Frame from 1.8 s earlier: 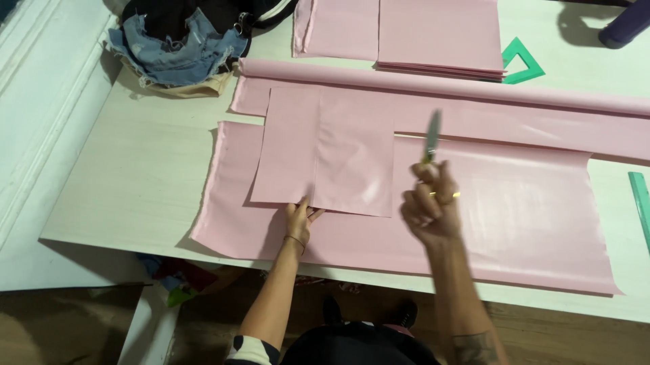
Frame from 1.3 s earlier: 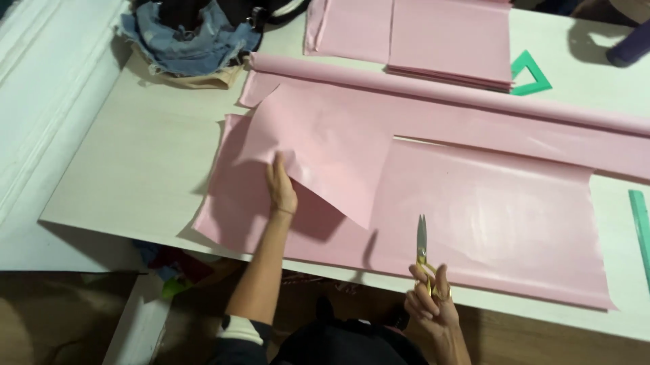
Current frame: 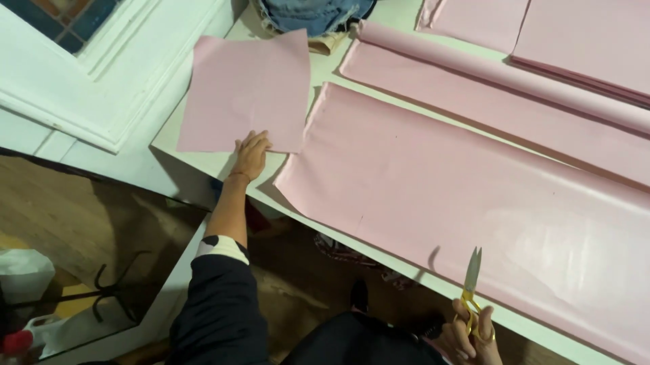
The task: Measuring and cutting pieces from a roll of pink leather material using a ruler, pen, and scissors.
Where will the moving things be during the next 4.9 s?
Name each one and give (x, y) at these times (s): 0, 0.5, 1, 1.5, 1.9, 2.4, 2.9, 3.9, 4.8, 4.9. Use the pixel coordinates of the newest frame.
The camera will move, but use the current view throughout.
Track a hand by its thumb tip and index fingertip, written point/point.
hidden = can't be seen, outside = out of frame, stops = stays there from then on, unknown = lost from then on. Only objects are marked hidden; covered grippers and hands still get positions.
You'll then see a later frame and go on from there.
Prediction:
gold-handled scissors: (468, 294) (465, 305) (453, 322) (448, 301) (447, 299) (446, 300) (445, 301) (443, 301) (448, 295) (449, 294)
long pink leather strip: (477, 208) (477, 208) (459, 199) (475, 198) (474, 198) (471, 197) (470, 198) (473, 198) (484, 194) (485, 194)
left hand: (262, 144)/(269, 144) (359, 174)/(362, 170) (443, 270)/(438, 269) (446, 280)/(445, 277) (448, 280)/(446, 276) (448, 280)/(446, 276) (447, 280)/(445, 277) stops
right hand: (493, 309)/(449, 307) (498, 321)/(452, 327) (457, 337)/(446, 356) (446, 314)/(432, 328) (442, 315)/(429, 327) (441, 316)/(430, 329) (439, 316)/(427, 329) (439, 316)/(424, 327) (442, 307)/(433, 322) (441, 308)/(433, 322)

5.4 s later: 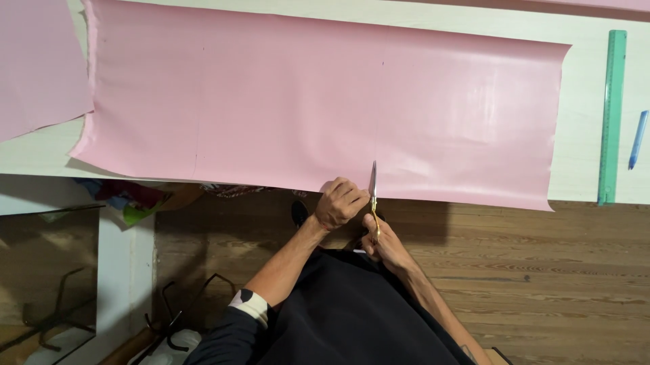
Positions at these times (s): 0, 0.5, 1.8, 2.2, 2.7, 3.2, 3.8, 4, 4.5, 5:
gold-handled scissors: (374, 202) (373, 202) (375, 196) (377, 193) (373, 193) (374, 189) (375, 180) (376, 177) (376, 164) (379, 153)
left hand: (369, 199)/(366, 196) (368, 198)/(365, 196) (367, 206)/(362, 204) (370, 216)/(370, 199) (371, 217)/(368, 193) (372, 220)/(375, 188) (369, 225)/(378, 193) stops
right hand: (368, 215)/(366, 229) (369, 214)/(364, 229) (374, 203)/(368, 221) (382, 197)/(362, 217) (379, 197)/(366, 219) (372, 199)/(361, 215) (374, 189)/(359, 199) (375, 186)/(359, 197) (378, 169)/(363, 190) (380, 157)/(363, 174)

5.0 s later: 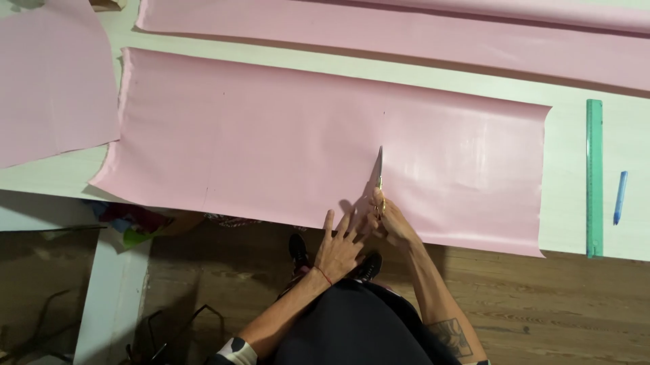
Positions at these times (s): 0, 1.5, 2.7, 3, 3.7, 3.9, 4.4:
gold-handled scissors: (379, 186) (375, 172) (372, 182) (373, 180) (374, 181) (368, 181) (371, 190)
long pink leather strip: (330, 150) (328, 143) (311, 156) (313, 149) (321, 148) stops
left hand: (368, 254)/(368, 232) (356, 183)/(362, 146) (351, 189)/(359, 155) (358, 182)/(361, 152) (367, 184)/(358, 151) (364, 185)/(357, 153) (362, 196)/(356, 159)
right hand: (380, 189)/(365, 205) (373, 177)/(361, 194) (368, 184)/(361, 203) (371, 183)/(356, 201) (384, 180)/(370, 200) (375, 181)/(360, 200) (378, 191)/(360, 207)

